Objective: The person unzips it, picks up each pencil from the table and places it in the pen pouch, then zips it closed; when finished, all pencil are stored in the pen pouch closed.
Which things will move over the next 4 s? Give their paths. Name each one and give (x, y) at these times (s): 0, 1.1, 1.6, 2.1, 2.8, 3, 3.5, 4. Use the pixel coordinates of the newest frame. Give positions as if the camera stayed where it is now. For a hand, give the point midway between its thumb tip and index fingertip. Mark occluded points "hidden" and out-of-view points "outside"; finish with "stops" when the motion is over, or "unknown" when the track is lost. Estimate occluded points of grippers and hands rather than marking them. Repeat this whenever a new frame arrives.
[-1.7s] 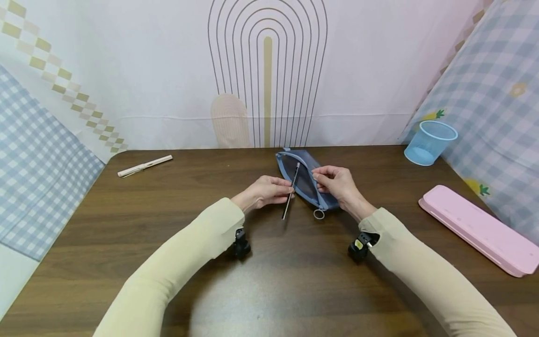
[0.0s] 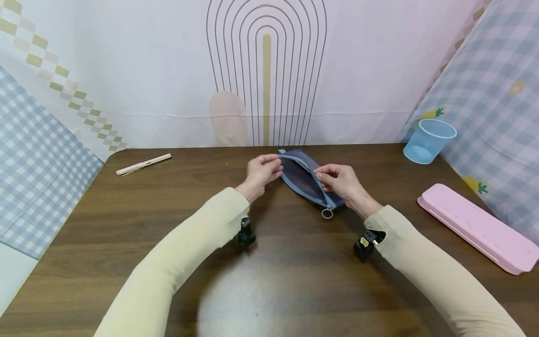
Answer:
blue mesh zipper pen pouch: (308, 178) (303, 182) (297, 180) (292, 179) (287, 177) stops
left hand: (282, 159) (267, 171) (261, 176) (256, 181) (314, 202) (327, 207) (327, 202) (310, 193)
right hand: (318, 174) (333, 177) (339, 188) (333, 184) (328, 184) stops

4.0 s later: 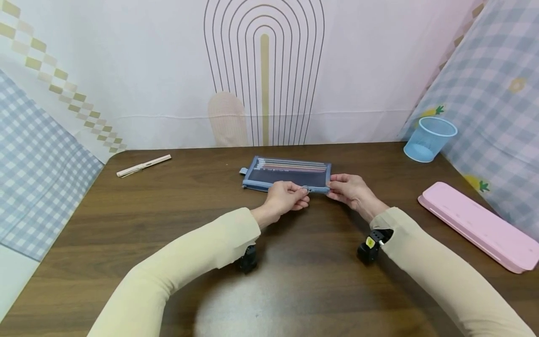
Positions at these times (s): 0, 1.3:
left hand: (309, 193) (248, 185)

